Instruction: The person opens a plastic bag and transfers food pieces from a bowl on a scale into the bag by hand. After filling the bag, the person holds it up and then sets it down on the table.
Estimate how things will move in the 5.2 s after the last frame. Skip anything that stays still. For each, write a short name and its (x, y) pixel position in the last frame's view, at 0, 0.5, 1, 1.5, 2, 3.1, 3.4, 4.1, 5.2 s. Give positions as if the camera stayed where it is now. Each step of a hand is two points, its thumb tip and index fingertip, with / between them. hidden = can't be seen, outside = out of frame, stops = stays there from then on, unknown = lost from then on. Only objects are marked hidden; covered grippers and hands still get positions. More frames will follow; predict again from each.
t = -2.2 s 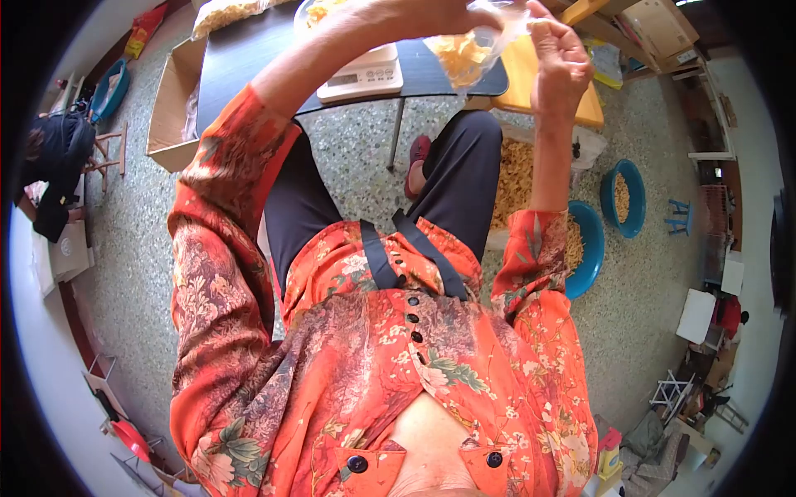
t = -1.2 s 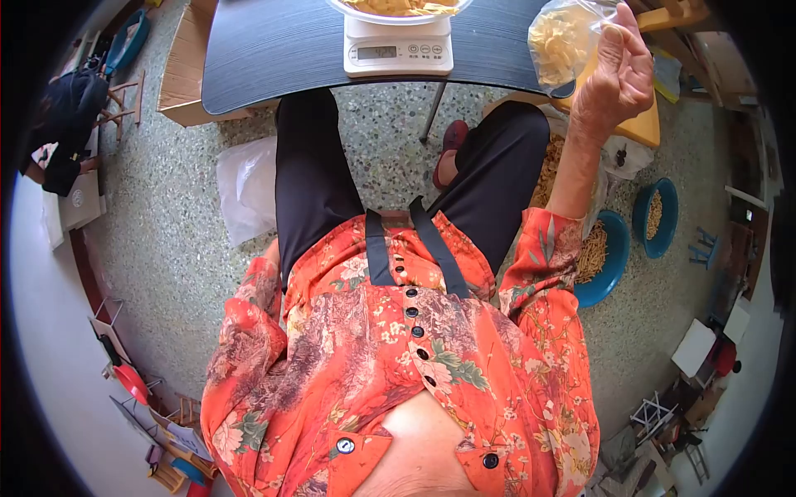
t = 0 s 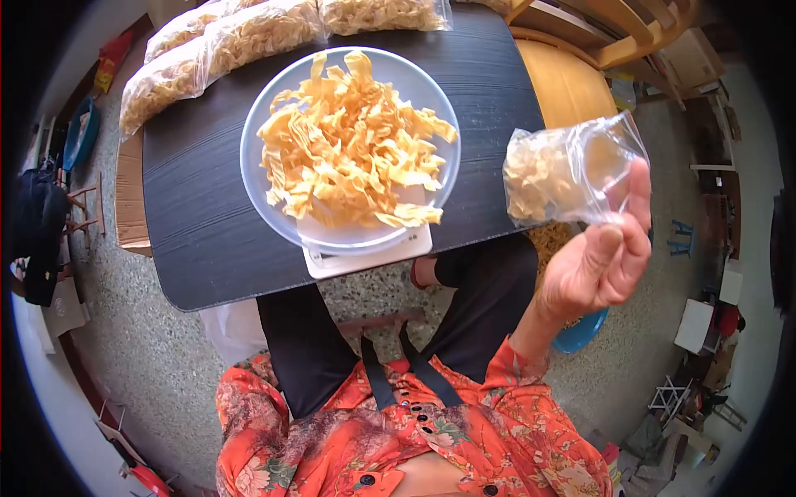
clear plastic zip bag: (572, 171) (544, 124) (569, 185) (533, 193) (503, 172) (478, 147) (484, 147) (490, 151) (519, 149)
left hand: (308, 226)/(310, 228) (302, 211)/(305, 213) (279, 242)/(281, 235) (281, 325)/(282, 313) (282, 330)/(280, 317) (289, 314)/(286, 307) (287, 310)/(286, 304) (273, 317)/(274, 308) (277, 315)/(278, 309)
right hand: (616, 233)/(611, 212) (611, 192)/(598, 175) (602, 197)/(604, 185) (562, 181)/(568, 175) (519, 171)/(523, 160) (475, 163)/(478, 160) (481, 163)/(484, 161) (494, 160)/(498, 155) (561, 134)/(559, 130)

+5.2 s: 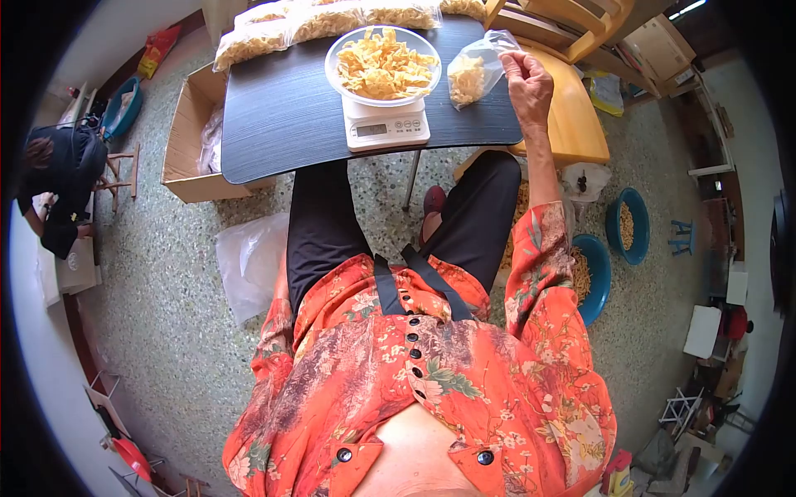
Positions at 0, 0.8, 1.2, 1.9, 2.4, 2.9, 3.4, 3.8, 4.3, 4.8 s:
bunch of dried yellow food strips: hidden hidden hidden hidden hidden (373, 35) (382, 11) (411, 14) (478, 51) hidden
left hand: (304, 233)/(305, 232) (257, 194)/(258, 191) (343, 81)/(346, 69) (372, 86)/(395, 66) (373, 79)/(377, 70) (369, 35)/(367, 29) (365, 5)/outside (383, 8)/(382, 6) (471, 43)/(467, 37) (471, 41)/(487, 43)
right hand: (497, 56)/(498, 56) (480, 56)/(484, 54) (490, 54)/(493, 52) (471, 74)/(472, 70) (475, 77)/(473, 73) (473, 76)/(470, 71) (474, 74)/(473, 69) (468, 77)/(467, 71) (471, 84)/(471, 75) (492, 73)/(495, 65)

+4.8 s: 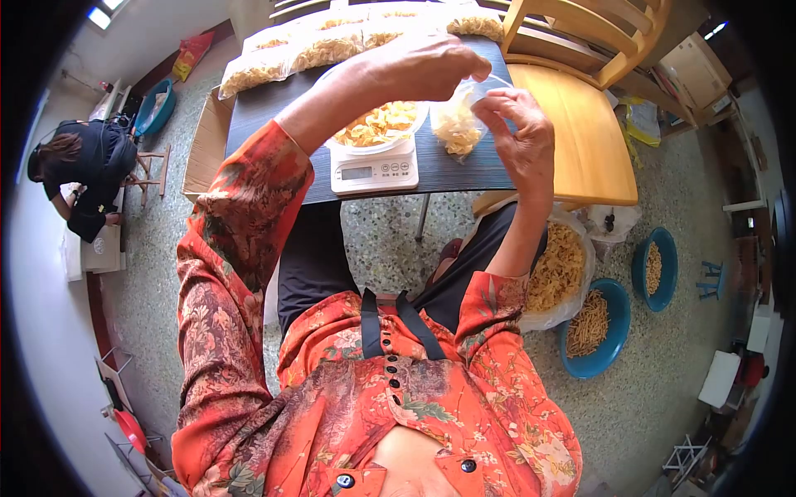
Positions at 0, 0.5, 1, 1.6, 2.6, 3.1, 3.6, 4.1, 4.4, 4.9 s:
bunch of dried yellow food strips: hidden hidden hidden (360, 92) (462, 76) hidden hidden hidden hidden hidden
left hand: (456, 75)/(475, 76) (462, 88)/(454, 88) (428, 39)/(440, 31) (357, 103)/(363, 82) (456, 64)/(457, 57) (362, 68)/(359, 66) (349, 103)/(351, 94) (349, 79)/(347, 79) (335, 66)/(338, 63) (352, 68)/(354, 64)

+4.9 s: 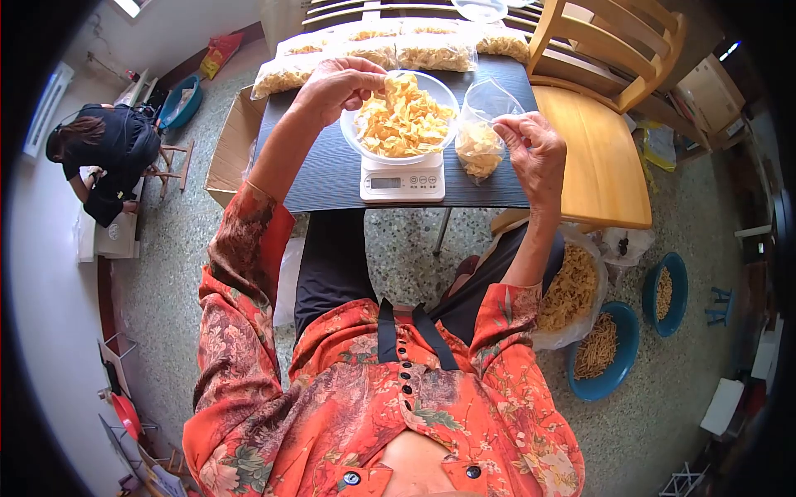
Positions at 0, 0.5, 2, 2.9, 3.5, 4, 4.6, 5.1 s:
bunch of dried yellow food strips: (394, 87) (477, 73) hidden hidden hidden hidden hidden hidden
bunch of dried yellow food strips: hidden hidden (435, 96) (467, 59) hidden hidden hidden hidden
bunch of dried yellow food strips: hidden hidden hidden hidden hidden (419, 101) (417, 68) (411, 53)
left hand: (384, 80)/(386, 76) (465, 64)/(467, 63) (429, 95)/(427, 91) (468, 62)/(466, 64) (421, 106)/(429, 94) (415, 93)/(415, 91) (408, 76)/(401, 76) (402, 70)/(400, 70)

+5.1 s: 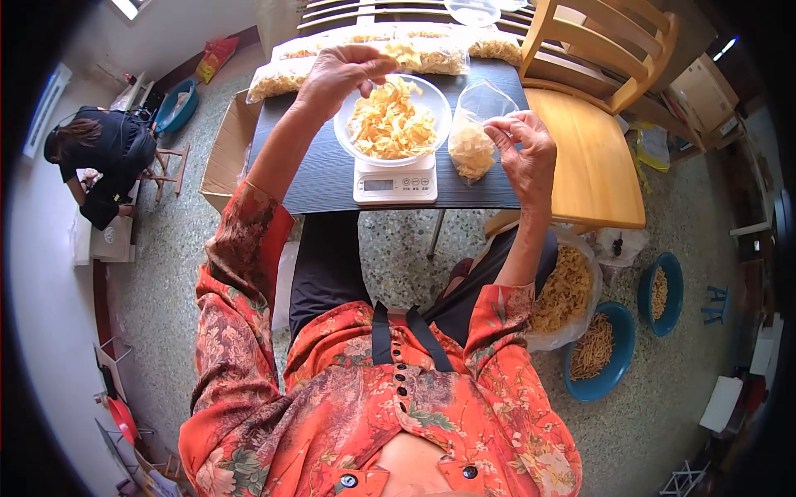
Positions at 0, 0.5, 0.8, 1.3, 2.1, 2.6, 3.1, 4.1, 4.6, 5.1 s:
bunch of dried yellow food strips: (402, 56) (459, 63) (476, 116) hidden hidden hidden hidden hidden hidden hidden
bunch of dried yellow food strips: hidden hidden hidden hidden (401, 89) (465, 76) hidden hidden hidden hidden
bunch of dried yellow food strips: hidden hidden hidden hidden hidden hidden hidden (410, 117) (398, 89) (479, 103)
left hand: (393, 73)/(391, 73) (450, 68)/(450, 73) (478, 99)/(466, 92) (414, 119)/(421, 107) (386, 77)/(391, 77) (455, 71)/(456, 71) (411, 60)/(412, 58) (415, 109)/(416, 104) (382, 68)/(387, 65) (474, 89)/(480, 72)

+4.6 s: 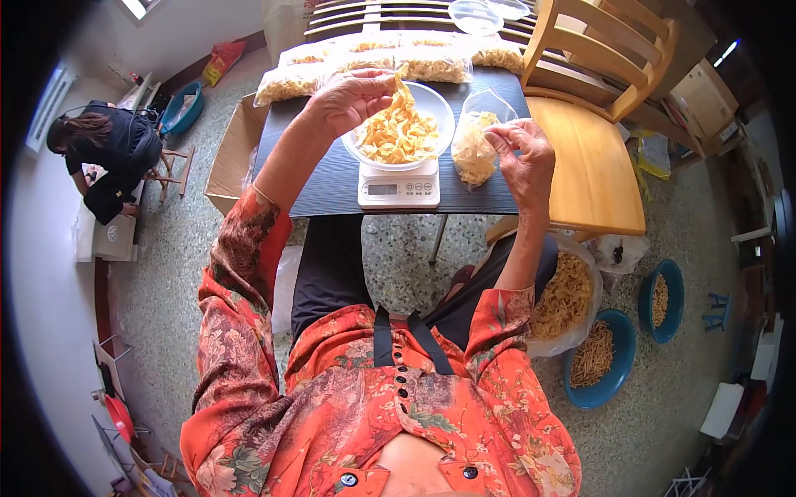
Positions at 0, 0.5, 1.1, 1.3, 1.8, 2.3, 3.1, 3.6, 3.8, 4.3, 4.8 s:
bunch of dried yellow food strips: (402, 96) (480, 110) hidden hidden hidden hidden hidden hidden hidden hidden hidden
bunch of dried yellow food strips: hidden hidden hidden (404, 141) (404, 107) (399, 85) hidden hidden hidden hidden hidden
bunch of dried yellow food strips: hidden hidden hidden hidden hidden hidden hidden (423, 135) (424, 136) (405, 93) (463, 84)
left hand: (387, 75)/(391, 72) (476, 97)/(482, 81) (395, 134)/(412, 127) (400, 139)/(413, 135) (402, 114)/(403, 112) (383, 71)/(387, 74) (436, 93)/(433, 90) (427, 142)/(430, 127) (427, 140)/(428, 130) (400, 81)/(401, 85) (455, 76)/(460, 78)

